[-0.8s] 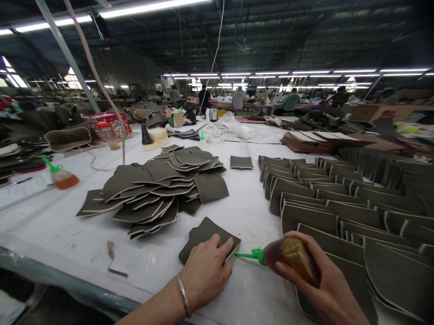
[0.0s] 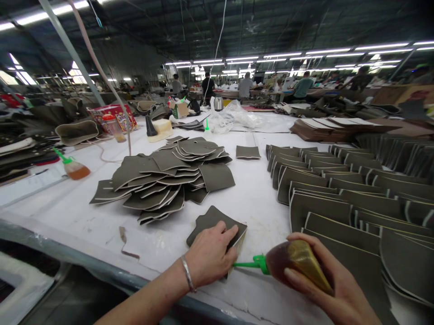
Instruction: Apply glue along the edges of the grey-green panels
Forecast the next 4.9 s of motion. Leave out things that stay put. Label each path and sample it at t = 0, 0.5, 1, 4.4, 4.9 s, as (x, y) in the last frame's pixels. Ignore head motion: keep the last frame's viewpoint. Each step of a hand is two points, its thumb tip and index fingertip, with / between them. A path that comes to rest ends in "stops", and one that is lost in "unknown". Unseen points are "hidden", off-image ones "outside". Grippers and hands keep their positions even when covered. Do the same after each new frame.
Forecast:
amber glue bottle with green nozzle: (295, 265) (294, 274) (300, 247) hidden hidden
small stack of grey-green panels: (217, 235) (217, 235) (217, 234) (249, 152) (249, 152)
small stack of grey-green panels: (216, 176) (216, 176) (216, 176) (223, 177) (233, 266)
left hand: (233, 247)/(240, 229) (233, 246)/(241, 230) (233, 245)/(242, 231) (223, 185)/(227, 178) (239, 242)/(246, 232)
right hand: (289, 267)/(290, 242) (289, 272)/(290, 244) (292, 247)/(300, 229) unknown

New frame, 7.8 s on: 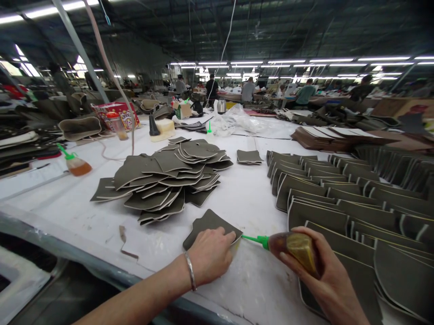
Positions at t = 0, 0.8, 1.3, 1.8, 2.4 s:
amber glue bottle with green nozzle: (294, 249) (293, 268) (291, 271) (294, 268) (293, 257)
left hand: (226, 250)/(232, 245) (231, 250)/(237, 235) stops
right hand: (286, 251)/(294, 233) (287, 264)/(292, 245) (284, 276)/(288, 255) (285, 270)/(293, 249) (286, 255)/(293, 237)

